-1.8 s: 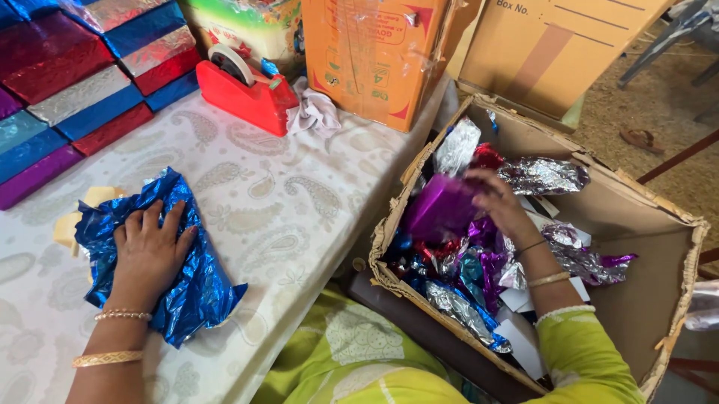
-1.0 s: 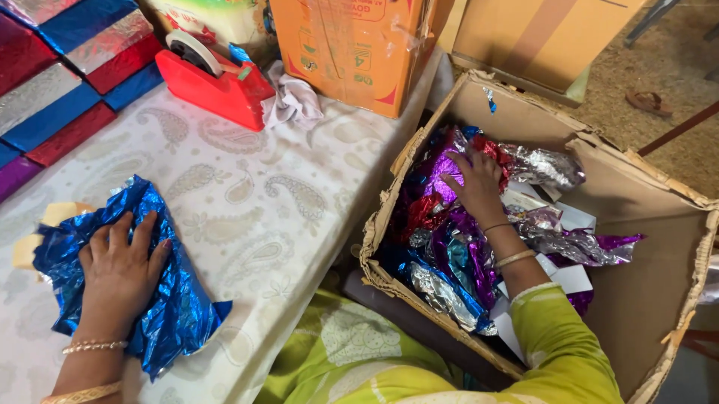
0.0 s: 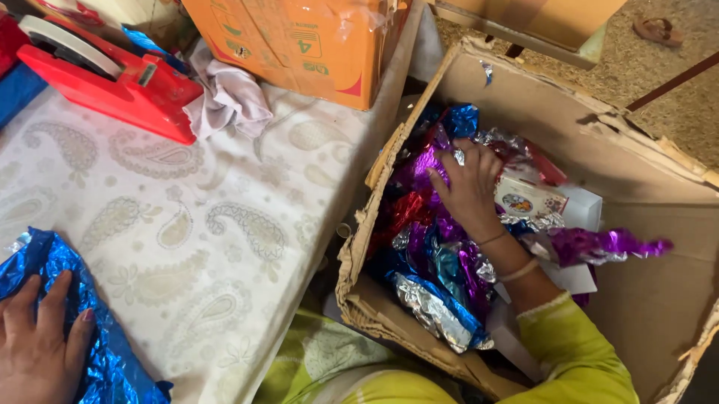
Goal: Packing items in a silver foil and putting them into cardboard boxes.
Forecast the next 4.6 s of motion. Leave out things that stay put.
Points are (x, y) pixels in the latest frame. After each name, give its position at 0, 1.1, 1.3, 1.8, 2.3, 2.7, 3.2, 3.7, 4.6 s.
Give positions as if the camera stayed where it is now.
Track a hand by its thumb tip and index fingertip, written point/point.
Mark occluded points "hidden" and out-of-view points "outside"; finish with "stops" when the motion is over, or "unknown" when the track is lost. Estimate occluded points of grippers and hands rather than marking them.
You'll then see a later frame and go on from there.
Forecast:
blue and silver foil sheet: (90, 331) (91, 342) (89, 342) (93, 348) (96, 352) (86, 368) (89, 356) (95, 352) (90, 356)
crumpled purple foil scrap: (425, 166) (433, 183) stops
crumpled silver and blue foil scrap: (433, 309) (433, 309) (433, 309) (433, 309) (461, 302) (457, 322) (436, 284) (432, 292) (421, 272)
left hand: (91, 311)/(63, 285) (84, 319)/(53, 288) (86, 318)/(59, 285) (90, 318)/(62, 285) (96, 310)/(64, 285) (97, 318)/(67, 279) (101, 327)/(71, 285) stops
right hand: (428, 173)/(438, 155) (390, 271)/(387, 253) (405, 288)/(406, 274) (404, 266)/(415, 256) (414, 234)/(418, 229) (379, 242)/(379, 231) (436, 280)/(419, 250) (402, 271)/(404, 252) (451, 226)/(457, 208)

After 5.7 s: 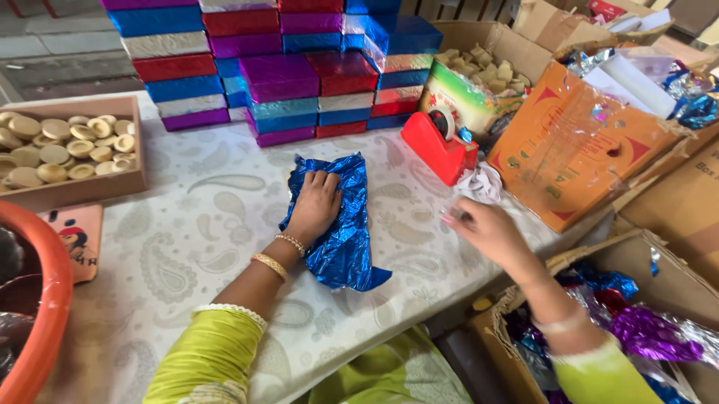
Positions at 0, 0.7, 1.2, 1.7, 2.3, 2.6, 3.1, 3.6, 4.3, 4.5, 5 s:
blue and silver foil sheet: (343, 224) (340, 211) (330, 219) (341, 203) (341, 173) (339, 179) (351, 163) (349, 173) (351, 188) (346, 190) (343, 190)
left hand: (341, 192)/(338, 181) (317, 165)/(296, 137) (320, 159)/(313, 136) (298, 141)/(293, 144) (279, 133)/(269, 128) (281, 135)/(272, 129) (307, 142)/(292, 134) (298, 146)/(299, 157) (305, 145)/(301, 158) stops
right hand: (445, 220)/(455, 214) (360, 152)/(354, 144) (351, 159)/(336, 145) (372, 135)/(348, 141) (367, 133)/(353, 126) (359, 144)/(339, 145) (381, 134)/(369, 123) (371, 138)/(363, 128) (364, 141)/(363, 143) (362, 136)/(363, 143) (358, 136)/(369, 144)

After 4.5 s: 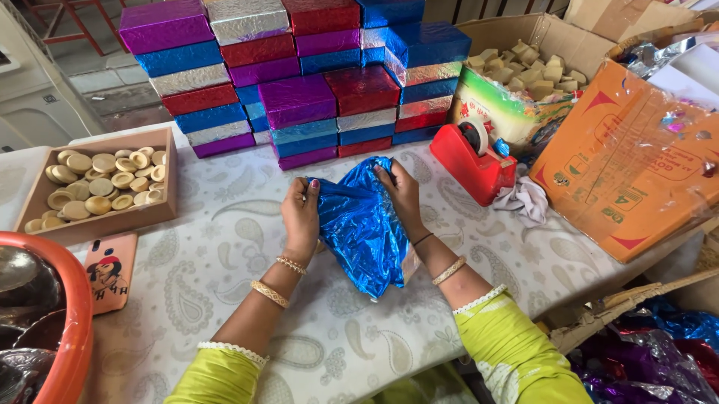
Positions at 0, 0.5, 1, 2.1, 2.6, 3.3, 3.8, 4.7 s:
blue and silver foil sheet: (362, 227) (357, 227) (350, 216) (382, 227) (382, 232) (355, 206) (355, 210) (359, 196)
left hand: (315, 180)/(312, 193) (316, 179)/(313, 189) (300, 178)/(303, 193) (384, 244)/(369, 205) (382, 244)/(368, 205) (353, 210)/(338, 176) (347, 208)/(339, 172) (352, 217)/(372, 201)
right hand: (376, 167)/(379, 174) (370, 170)/(383, 177) (383, 169)/(376, 171) (378, 177)/(385, 176) (375, 187)/(388, 183) (380, 176)/(375, 167) (354, 207)/(355, 193) (355, 208)/(357, 198)

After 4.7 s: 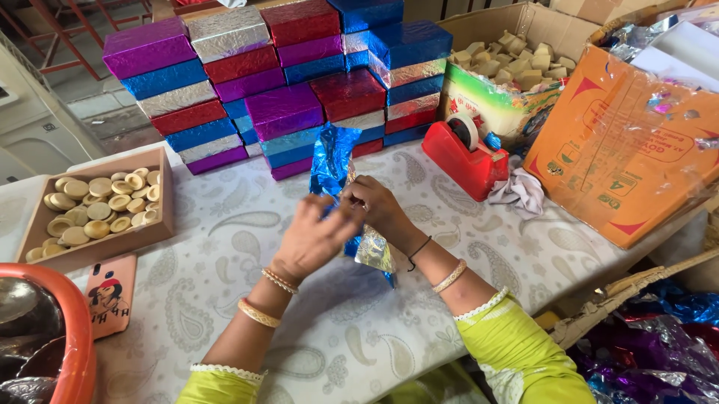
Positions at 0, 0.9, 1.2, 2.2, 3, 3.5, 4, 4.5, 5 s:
blue and silver foil sheet: (346, 200) (343, 202) (342, 208) (352, 216) (354, 223) (357, 222) (361, 208) (356, 194) (372, 202)
left hand: (340, 221)/(358, 204) (331, 213)/(332, 206) (333, 212)/(330, 208) (345, 226)/(345, 220) (345, 234)/(342, 228) (346, 236)/(345, 229) (346, 214)/(342, 208) (347, 204)/(338, 174) (354, 215)/(346, 181)
right hand: (343, 212)/(345, 202) (343, 214)/(344, 203) (344, 209)/(337, 192) (351, 208)/(350, 202) (348, 209)/(348, 201) (349, 207)/(351, 200) (360, 186)/(359, 184) (358, 189)/(356, 175) (382, 219)/(378, 200)

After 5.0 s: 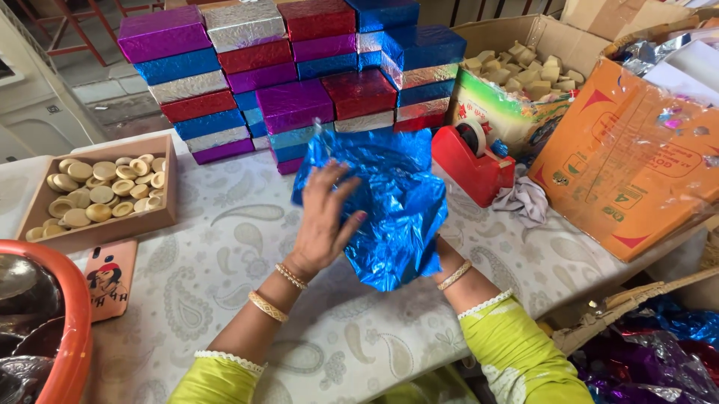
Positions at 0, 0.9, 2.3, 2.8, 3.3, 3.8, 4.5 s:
blue and silver foil sheet: (382, 204) (390, 232) (348, 205) (359, 216) (359, 223) (353, 210) (350, 198)
left hand: (365, 215)/(359, 181) (330, 194)/(360, 189) (303, 207)/(308, 179) (312, 214)/(322, 195) (319, 220)/(330, 202) (309, 211)/(319, 195) (292, 191)/(289, 176)
right hand: (390, 222)/(387, 203) (342, 235)/(337, 201) (376, 188)/(387, 161) (368, 195)/(380, 167) (364, 198)/(373, 174) (371, 187)/(382, 165) (391, 172)/(398, 155)

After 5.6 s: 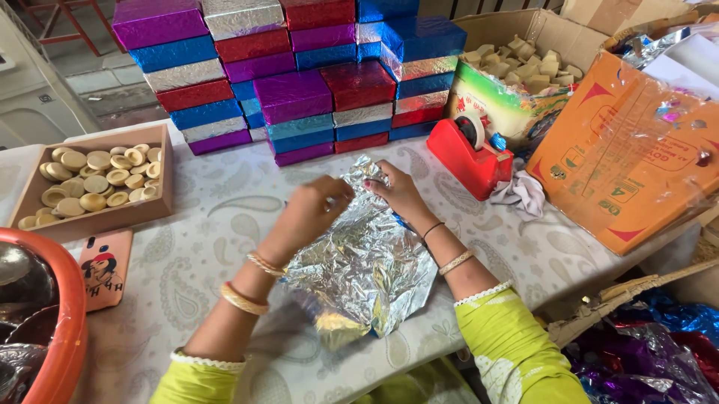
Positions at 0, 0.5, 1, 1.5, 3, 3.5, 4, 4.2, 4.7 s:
blue and silver foil sheet: (362, 256) (372, 271) (367, 271) (369, 269) (365, 265) (361, 262) (348, 259) (339, 252) (335, 260)
left hand: (345, 199)/(349, 192) (388, 259)/(385, 218) (388, 257)/(377, 224) (386, 256)/(376, 219) (384, 255)/(371, 215) (381, 252)/(370, 209) (359, 242)/(348, 201) (338, 233)/(325, 196) (331, 235)/(326, 212)
right hand: (365, 183)/(372, 169) (376, 207)/(381, 190) (395, 224)/(382, 197) (395, 231)/(379, 200) (387, 213)/(384, 202) (381, 210)/(382, 201) (358, 189)/(358, 194) (356, 188)/(357, 188) (357, 185)/(356, 173)

